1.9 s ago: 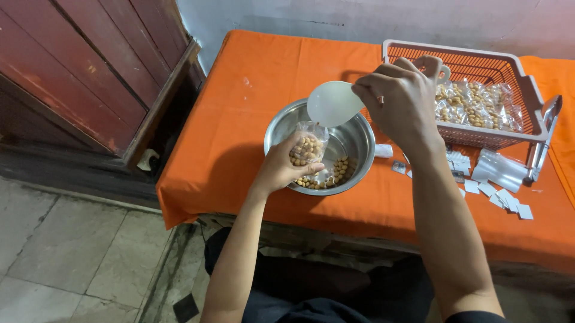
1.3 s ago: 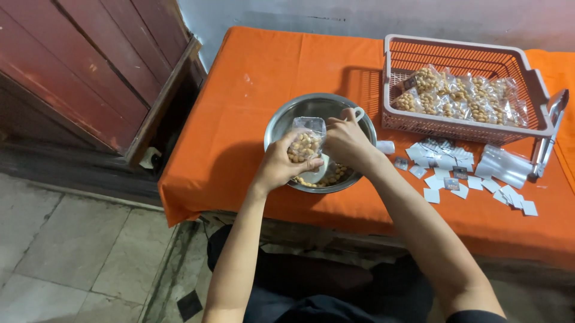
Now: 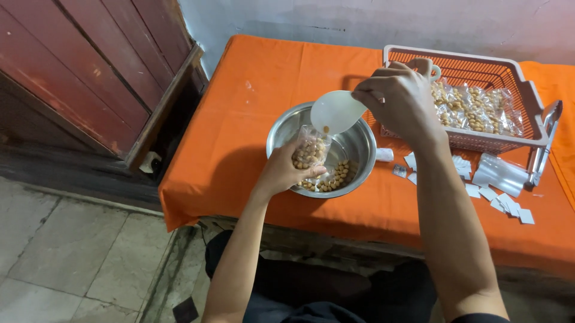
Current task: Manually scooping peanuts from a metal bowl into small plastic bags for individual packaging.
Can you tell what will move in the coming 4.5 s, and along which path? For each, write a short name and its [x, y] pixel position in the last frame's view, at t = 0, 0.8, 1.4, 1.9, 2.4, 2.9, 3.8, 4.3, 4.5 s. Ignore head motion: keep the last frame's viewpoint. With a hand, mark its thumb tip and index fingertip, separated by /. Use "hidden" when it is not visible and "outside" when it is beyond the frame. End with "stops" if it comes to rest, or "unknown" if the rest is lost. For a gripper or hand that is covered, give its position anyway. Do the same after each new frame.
white plastic spoon: [349, 108] [344, 113] [336, 146] [331, 155] [363, 111] [352, 108] [357, 122] [342, 111] [333, 106]
right hand: [354, 93]/[360, 91] [352, 96]/[353, 103] [339, 131]/[345, 135] [329, 145]/[333, 141] [376, 99]/[379, 99] [363, 92]/[362, 96] [366, 109]/[369, 107] [353, 96]/[356, 97] [342, 92]/[344, 94]

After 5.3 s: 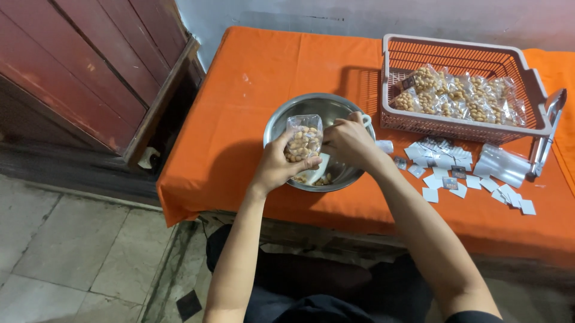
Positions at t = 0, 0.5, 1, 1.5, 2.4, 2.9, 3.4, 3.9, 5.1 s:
white plastic spoon: [321, 164] [351, 131] [339, 104] [336, 126] [354, 138] [362, 129] [368, 112] [340, 104] [334, 145]
right hand: [321, 149]/[328, 150] [358, 122]/[359, 121] [349, 91]/[349, 91] [345, 111]/[348, 114] [358, 125]/[362, 123] [373, 116]/[375, 115] [382, 97]/[383, 98] [353, 89]/[355, 90] [322, 133]/[324, 135]

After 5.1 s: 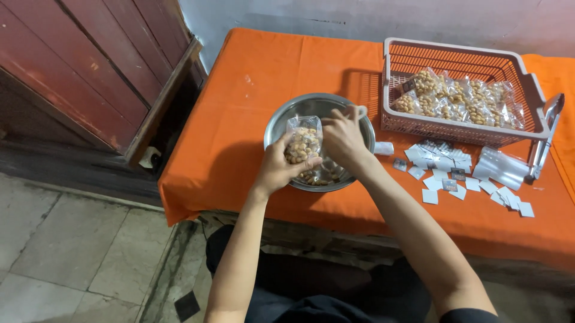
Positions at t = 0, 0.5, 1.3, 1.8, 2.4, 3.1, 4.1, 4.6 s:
white plastic spoon: [334, 147] [341, 151] [335, 98] [329, 142] [341, 154] [348, 97] [327, 161] [354, 125]
right hand: [323, 136]/[324, 137] [343, 140]/[343, 137] [347, 84]/[345, 84] [329, 127]/[334, 134] [345, 142]/[346, 140] [363, 77]/[358, 78] [325, 149]/[329, 148] [362, 111]/[363, 108]

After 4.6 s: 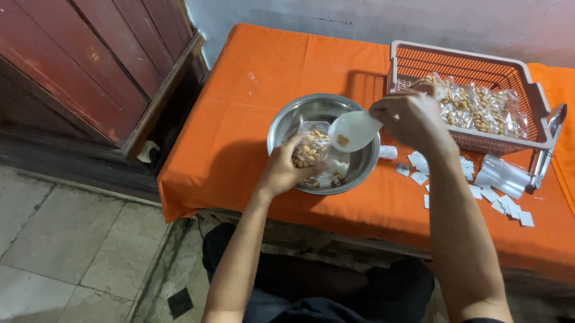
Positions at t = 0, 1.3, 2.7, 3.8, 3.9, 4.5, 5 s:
white plastic spoon: [363, 127] [336, 158] [369, 99] [333, 154] [331, 159] [329, 164] [362, 128]
left hand: [333, 171]/[318, 135] [332, 167]/[312, 137] [326, 170]/[315, 132] [332, 171]/[311, 148] [331, 169]/[310, 148] [333, 169]/[309, 146] [333, 173]/[314, 145]
right hand: [372, 113]/[372, 110] [330, 143]/[337, 143] [385, 83]/[384, 84] [333, 139]/[335, 144] [329, 146]/[332, 149] [325, 152]/[328, 148] [373, 113]/[371, 112]

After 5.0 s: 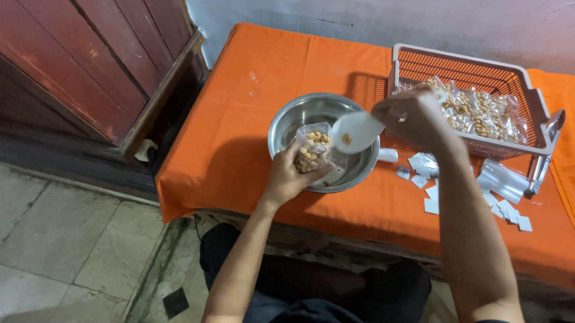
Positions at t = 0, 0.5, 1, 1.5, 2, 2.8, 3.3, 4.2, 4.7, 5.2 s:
white plastic spoon: [365, 127] [349, 105] [328, 163] [343, 149] [367, 112] [356, 154] stops
clear plastic bag of peanuts: [313, 150] [316, 151] [307, 147] [308, 147] [315, 151] [323, 153] [338, 179] [348, 205] [355, 206] [376, 204]
left hand: [335, 172]/[317, 144] [332, 170]/[319, 135] [333, 168]/[311, 141] [336, 168]/[313, 142] [337, 175]/[316, 149] [345, 175]/[330, 156] [353, 185]/[344, 156] [374, 185]/[375, 163] [357, 178]/[355, 156] [364, 188]/[349, 157]
right hand: [376, 113]/[374, 112] [358, 87]/[360, 91] [326, 140]/[331, 145] [342, 135]/[343, 132] [383, 101]/[380, 100] [318, 193]/[331, 140] [328, 198]/[341, 194] [337, 223]/[341, 212] [345, 221]/[345, 204] [366, 215]/[369, 202]

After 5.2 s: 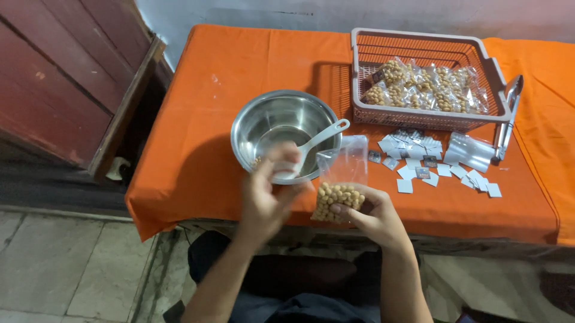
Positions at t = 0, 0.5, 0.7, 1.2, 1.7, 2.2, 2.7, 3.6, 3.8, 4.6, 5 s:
clear plastic bag of peanuts: [340, 195] [334, 212] [336, 209] [338, 217] [336, 219] [346, 231] [353, 179] stops
small dark square label: [422, 172] [422, 172] [422, 172] [422, 172] [422, 172] [422, 172] [422, 172] [426, 174] [425, 173] [372, 210] [360, 213]
left hand: [314, 183]/[300, 153] [340, 239]/[330, 203] [346, 235]/[336, 194] [349, 243]/[339, 214] [346, 247]/[337, 214] [345, 258]/[334, 214] [351, 197]/[335, 182] [343, 194]/[333, 177] [342, 192]/[332, 177] [371, 210]/[370, 205] [368, 217]/[366, 207]
right hand: [331, 207]/[332, 194] [346, 205]/[339, 203] [345, 192]/[336, 199] [340, 244]/[334, 207] [334, 256]/[334, 199] [338, 244]/[337, 218] [351, 186]/[370, 155] [423, 178]/[436, 176] [419, 176]/[433, 173] [387, 215]/[372, 211] [368, 225]/[363, 216]

